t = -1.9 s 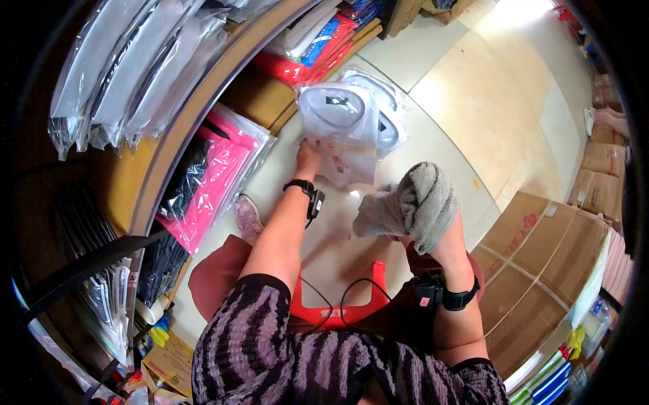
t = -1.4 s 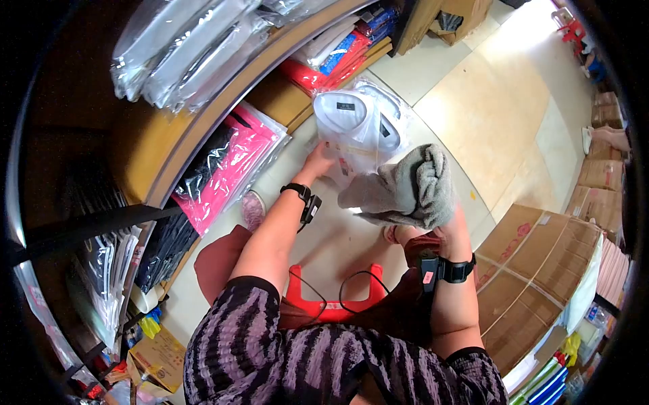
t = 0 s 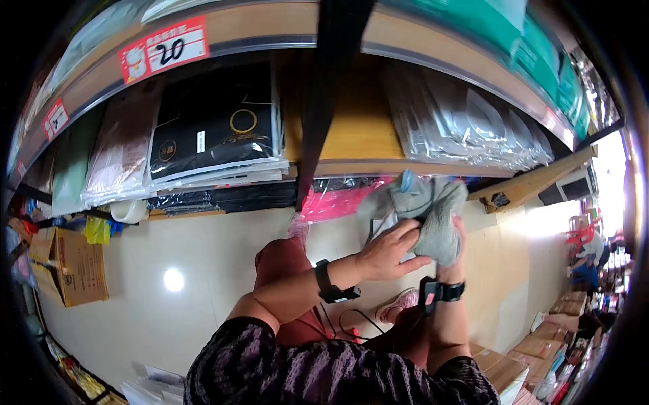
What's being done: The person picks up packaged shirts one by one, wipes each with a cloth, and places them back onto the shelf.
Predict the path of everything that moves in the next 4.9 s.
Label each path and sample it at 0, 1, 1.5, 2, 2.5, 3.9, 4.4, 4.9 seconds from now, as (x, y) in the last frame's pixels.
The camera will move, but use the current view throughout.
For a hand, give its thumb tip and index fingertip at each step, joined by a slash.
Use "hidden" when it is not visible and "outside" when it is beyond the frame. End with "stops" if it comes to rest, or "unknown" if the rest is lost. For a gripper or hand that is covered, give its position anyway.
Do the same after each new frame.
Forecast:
grey cloth: (426, 211) hidden hidden hidden (340, 154) (343, 114) (349, 115) (355, 117)
left hand: (424, 262)/(420, 235) (385, 222)/(385, 212) (366, 195)/(365, 191) (372, 201)/(374, 201) (372, 206)/(374, 204) (360, 100)/(354, 90) (379, 81)/(377, 72) (385, 101)/(382, 94)
right hand: (456, 216)/(442, 201) (337, 114)/(338, 108) (324, 101)/(323, 95) (311, 94)/(308, 89) (355, 155)/(342, 150) (447, 251)/(442, 247) (431, 256)/(429, 249) (428, 255)/(427, 249)

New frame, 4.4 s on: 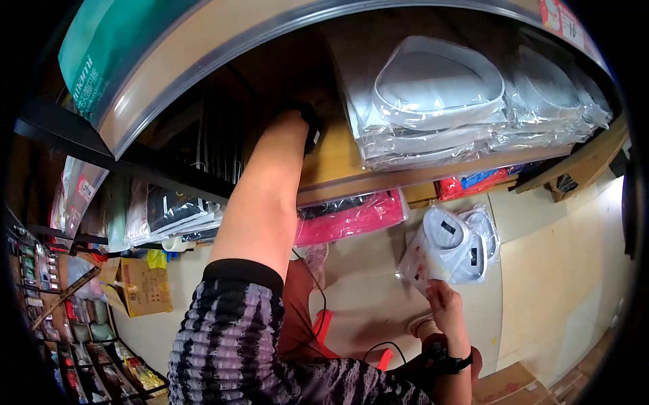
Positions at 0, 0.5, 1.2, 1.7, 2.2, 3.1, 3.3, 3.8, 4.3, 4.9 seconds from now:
grey cloth: (308, 131) (310, 133) hidden hidden hidden (288, 139) (275, 161) (270, 158) (270, 158) (316, 160)
left hand: (326, 80)/(325, 69) (326, 104)/(329, 95) (281, 17)/(283, 12) (310, 76)/(313, 66) (319, 98)/(329, 88) (289, 179)/(303, 166) (313, 134)/(312, 121) (394, 97)/(410, 106) (369, 94)/(367, 100) (313, 142)/(313, 136)
right hand: (433, 293)/(432, 284) (427, 293)/(426, 284) (428, 295)/(428, 285) (420, 290)/(421, 281) (423, 288)/(423, 280) (437, 293)/(436, 286) (431, 292)/(433, 283) (436, 305)/(439, 293) (436, 300)/(436, 291) (429, 298)/(430, 289)

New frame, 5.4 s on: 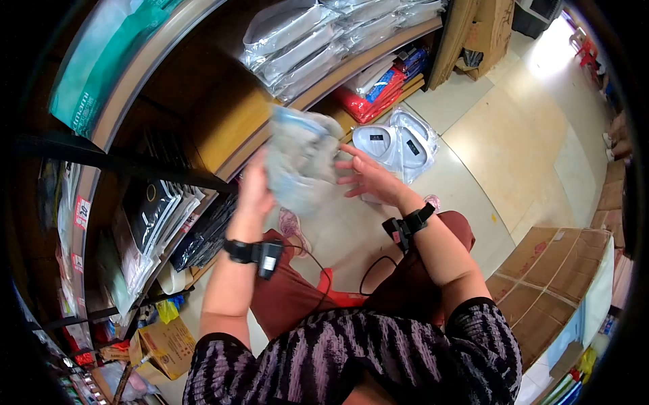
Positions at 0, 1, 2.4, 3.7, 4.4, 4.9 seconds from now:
grey cloth: (302, 158) (329, 197) (142, 206) stops
packaged white shirt: (374, 150) (374, 150) (374, 150) (370, 161) (316, 185) (317, 218)
left hand: (269, 148)/(287, 140) (321, 186)/(326, 178) (127, 212)/(120, 221) (305, 159)/(307, 155) (281, 187)/(293, 175) (301, 216)/(311, 201)
right hand: (354, 165)/(345, 159) (330, 171)/(328, 160) (370, 184)/(370, 184) (381, 146)/(383, 150) (367, 161)/(364, 149) (315, 243)/(312, 173)

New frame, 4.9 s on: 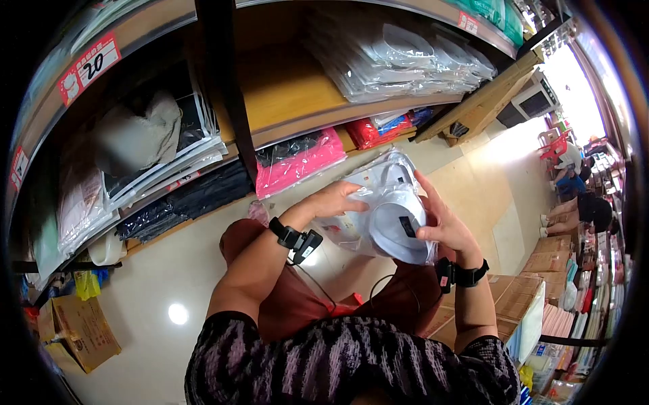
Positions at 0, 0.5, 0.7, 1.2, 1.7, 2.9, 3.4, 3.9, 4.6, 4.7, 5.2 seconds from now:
packaged white shirt: (380, 215) (420, 198) (417, 143) (318, 98) (278, 89) stops
packaged white shirt: (398, 183) (398, 183) (398, 183) (398, 183) (398, 183) (398, 183) (379, 190) (382, 182) (362, 146) (357, 141) (326, 102)
left hand: (369, 209)/(372, 199) (326, 146)/(312, 128) (303, 138)/(314, 142) (272, 126)/(302, 122) (262, 128)/(283, 124) (306, 140)/(311, 144) (343, 163)/(343, 161) (349, 171)/(345, 164) (337, 171)/(341, 158) (331, 167)/(336, 151) (294, 136)/(306, 126)
right hand: (411, 232)/(416, 175) (483, 208)/(493, 177) (497, 182)/(505, 156) (369, 103)/(367, 96) (321, 97)/(314, 103) (353, 123)/(355, 106) (408, 193)/(419, 188) (412, 183)/(415, 175) (429, 184)/(437, 153) (409, 201)/(415, 169) (385, 127)/(383, 105)

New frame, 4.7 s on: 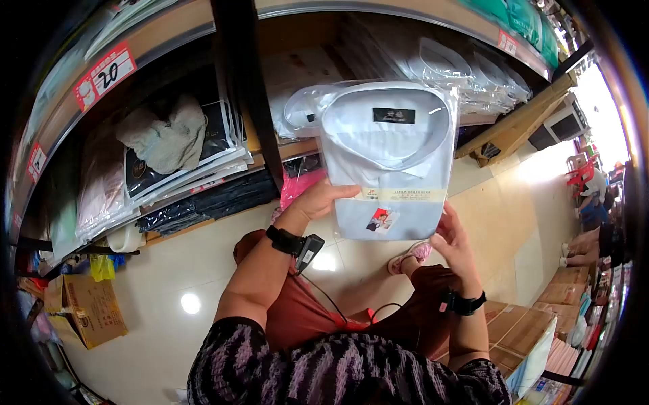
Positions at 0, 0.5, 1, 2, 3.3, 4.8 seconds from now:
packaged white shirt: (387, 162) (358, 119) (311, 91) (306, 87) (312, 94) (312, 94)
packaged white shirt: hidden (397, 201) (397, 201) (397, 201) (411, 199) (417, 208)
left hand: (358, 189)/(365, 172) (323, 154)/(336, 144) (292, 138)/(300, 131) (304, 136)/(308, 138) (384, 180)/(382, 182) (394, 227)/(398, 209)
right hand: (434, 233)/(443, 199) (417, 155)/(417, 129) (360, 80)/(362, 70) (349, 85)/(348, 79) (438, 195)/(449, 191) (489, 264)/(480, 244)

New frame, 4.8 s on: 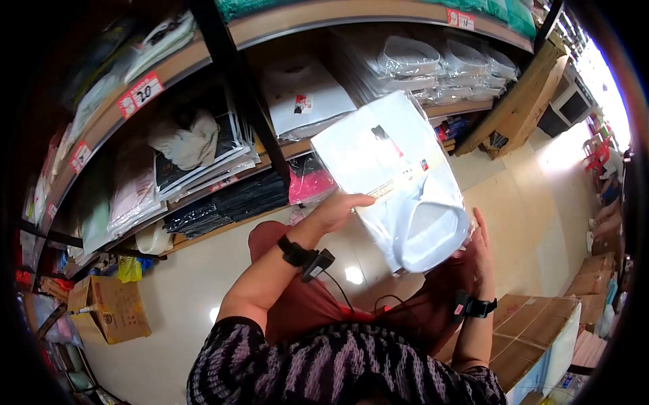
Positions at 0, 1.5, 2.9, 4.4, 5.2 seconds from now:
packaged white shirt: (393, 180) (301, 93) (298, 102) stops
packaged white shirt: hidden (428, 184) (428, 184) (430, 184) (390, 145)
left hand: (372, 198)/(378, 184) (298, 136)/(278, 124) (337, 152)/(336, 149) (387, 181)/(382, 176) (348, 182)/(346, 157)
right hand: (476, 229)/(468, 214) (342, 84)/(344, 87) (371, 138)/(375, 125) (447, 195)/(446, 197) (429, 222)/(437, 192)

